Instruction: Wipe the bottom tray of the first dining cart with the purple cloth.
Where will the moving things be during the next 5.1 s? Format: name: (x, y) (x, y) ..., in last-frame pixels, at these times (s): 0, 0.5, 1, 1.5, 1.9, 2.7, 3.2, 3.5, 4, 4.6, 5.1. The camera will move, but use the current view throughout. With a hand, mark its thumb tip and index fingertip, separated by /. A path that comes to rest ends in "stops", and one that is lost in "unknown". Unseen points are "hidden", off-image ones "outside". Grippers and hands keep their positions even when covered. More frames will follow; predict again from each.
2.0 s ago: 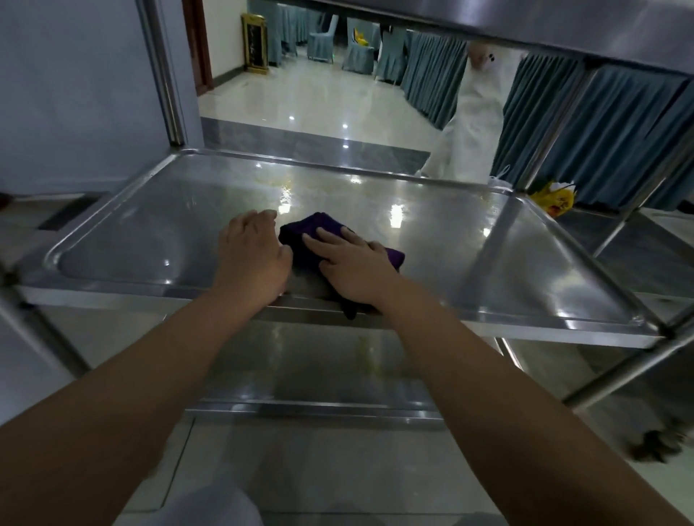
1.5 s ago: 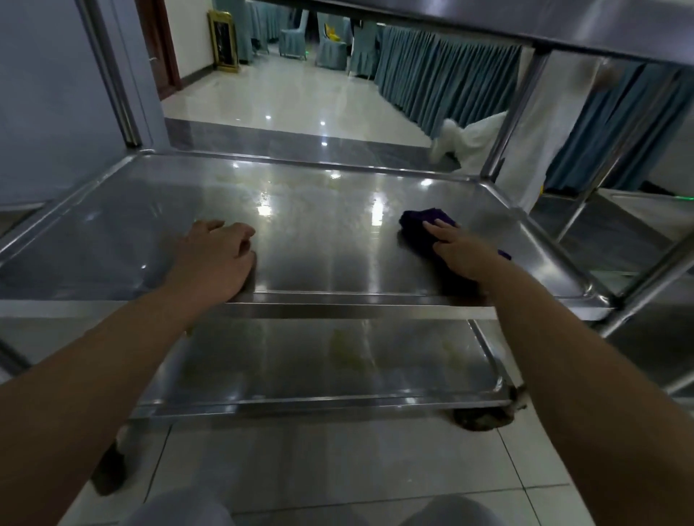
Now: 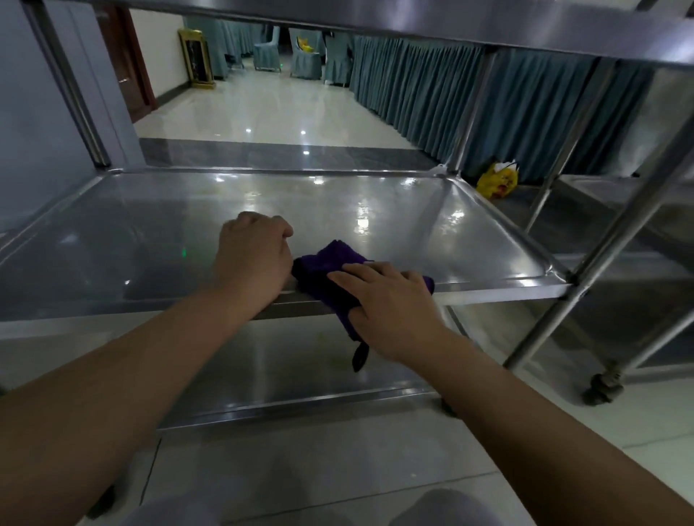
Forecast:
purple cloth: (347, 280) (522, 270) (447, 255) (440, 243) (512, 240) (386, 210) (471, 201) (492, 214) (516, 252) (543, 288) (518, 287)
left hand: (276, 235)/(287, 225) (374, 247)/(367, 232) (353, 251)/(351, 224) (362, 246)/(353, 217) (373, 254)/(366, 251) (372, 254)/(367, 245) (384, 258)/(369, 246) (390, 264)/(369, 246) (390, 268)/(366, 254) (383, 276)/(374, 282) (384, 317)/(394, 304)
right hand: (347, 300)/(329, 264) (535, 277)/(517, 255) (426, 252)/(418, 241) (428, 242)/(422, 223) (501, 241)/(497, 227) (383, 230)/(371, 218) (465, 209)/(461, 199) (483, 222)/(487, 207) (508, 261)/(510, 252) (546, 308)/(544, 267) (506, 313)/(520, 264)

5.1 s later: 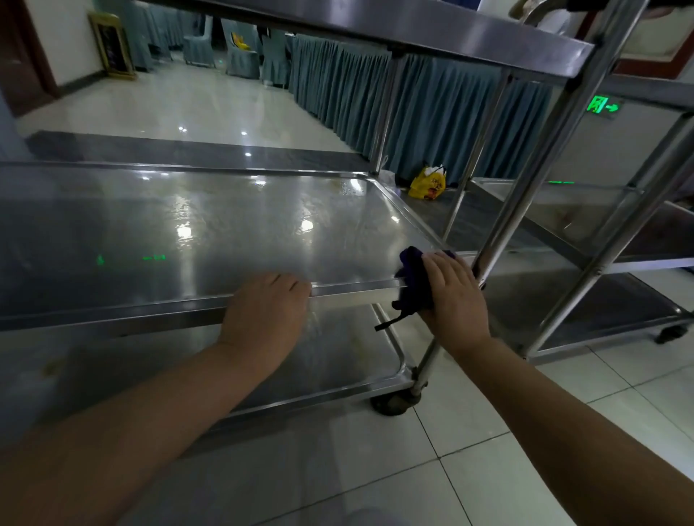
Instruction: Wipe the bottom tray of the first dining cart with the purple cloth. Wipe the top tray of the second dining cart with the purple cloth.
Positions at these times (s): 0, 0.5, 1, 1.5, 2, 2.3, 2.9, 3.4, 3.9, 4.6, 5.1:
purple cloth: (421, 282) (244, 294) outside outside hidden hidden hidden hidden outside outside outside
left hand: (284, 321)/(294, 306) (110, 310)/(139, 288) outside outside unknown
right hand: (411, 309)/(422, 260) (242, 323)/(248, 270) outside outside unknown

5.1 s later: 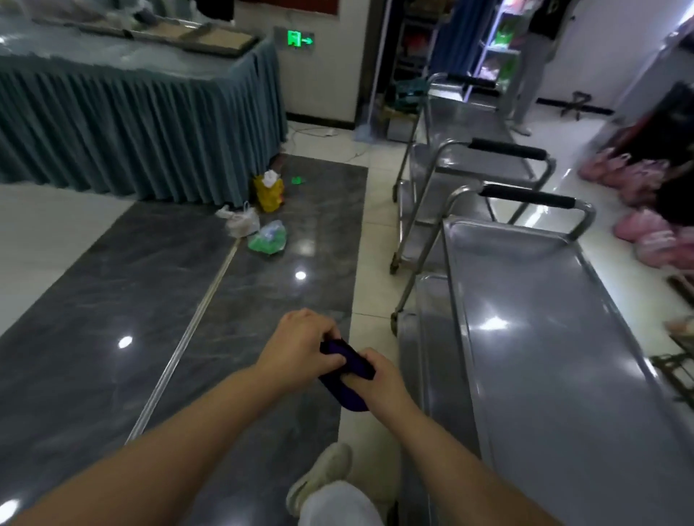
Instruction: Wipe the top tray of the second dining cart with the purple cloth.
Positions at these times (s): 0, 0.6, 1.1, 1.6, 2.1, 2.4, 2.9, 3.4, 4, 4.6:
purple cloth: (347, 373) (392, 250) (411, 228) (395, 256) (428, 284) (427, 292) (428, 289) (434, 290) (456, 361) (456, 308)
left hand: (345, 356)/(340, 344) (386, 238)/(391, 231) (410, 216)/(419, 213) (404, 243)/(418, 250) (426, 273)/(434, 276) (417, 284)/(427, 284) (412, 276)/(414, 276) (413, 280)/(416, 278) (411, 283)/(411, 284) (410, 283)/(412, 288)
right hand: (343, 375)/(348, 371) (387, 257)/(392, 249) (402, 236)/(411, 236) (391, 262)/(394, 262) (424, 295)/(431, 290) (415, 290)/(422, 299) (421, 288)/(429, 280) (429, 287)/(440, 279) (454, 352)/(471, 354) (448, 303)/(465, 300)

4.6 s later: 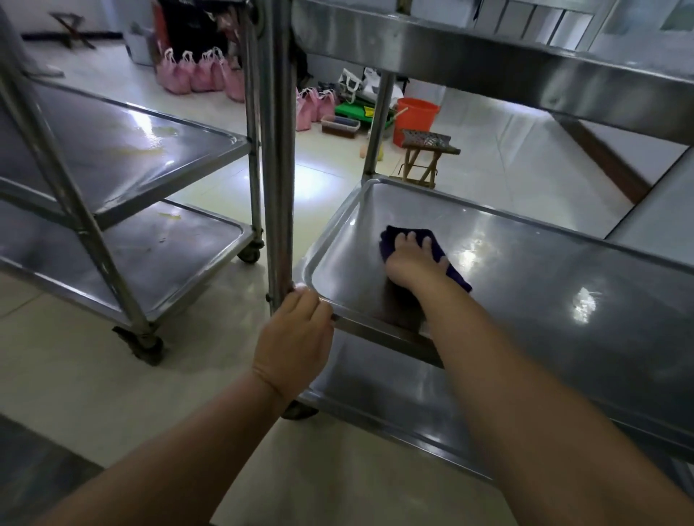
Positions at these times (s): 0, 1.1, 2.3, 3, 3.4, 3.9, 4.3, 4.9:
purple cloth: (416, 254) (437, 319) (530, 365) outside outside (598, 348) outside outside
left hand: (324, 315)/(324, 320) (385, 343)/(393, 330) (473, 388)/(472, 344) (640, 421)/(603, 356) (565, 363)/(556, 319) (582, 361)/(553, 324) (693, 461)/(617, 369) (689, 469)/(607, 338)
right hand: (398, 261)/(401, 230) (431, 333)/(405, 301) (509, 375)/(493, 338) outside outside (581, 344)/(573, 313) outside outside

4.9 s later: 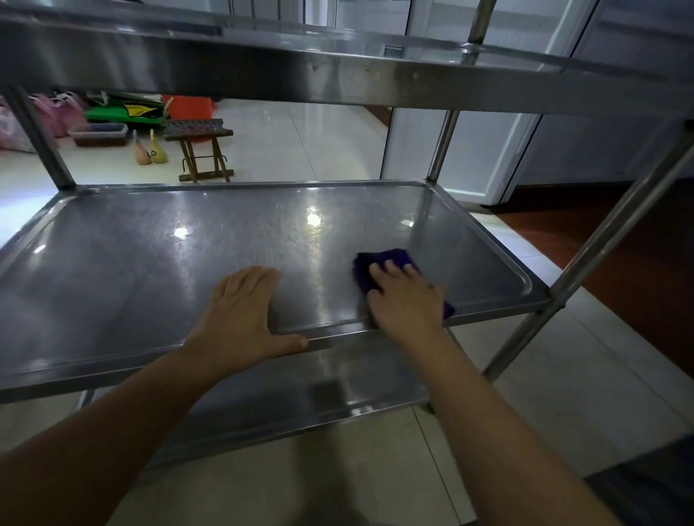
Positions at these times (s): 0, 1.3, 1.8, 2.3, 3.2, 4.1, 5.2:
purple cloth: (395, 280) (421, 254) (389, 225) (469, 234) (428, 300) (483, 295) (46, 360)
left hand: (310, 348)/(280, 265) (372, 300)/(340, 256) (377, 312)/(347, 263) (382, 324)/(347, 270) (394, 332)/(348, 281) (382, 333)/(344, 287) outside
right hand: (377, 287)/(374, 258) (411, 261)/(403, 238) (385, 228)/(377, 212) (457, 243)/(462, 223) (428, 325)/(423, 298) (477, 328)/(483, 283) (50, 397)/(22, 344)

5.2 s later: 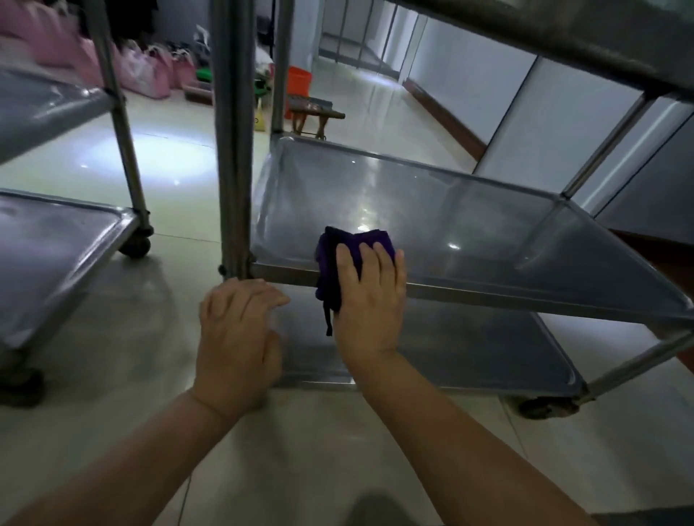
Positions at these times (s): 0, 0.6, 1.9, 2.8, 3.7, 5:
purple cloth: (351, 265) (317, 296) (283, 307) (303, 277) (341, 340) (393, 335)
left hand: (267, 327)/(280, 298) (228, 368)/(240, 354) (262, 397)/(275, 388) (269, 382)/(276, 376) (321, 373)/(316, 369) (371, 384)/(360, 375)
right hand: (337, 296)/(348, 247) (297, 312)/(313, 285) (277, 322)/(263, 295) (300, 285)/(288, 266) (346, 354)/(323, 339) (395, 349)/(377, 332)

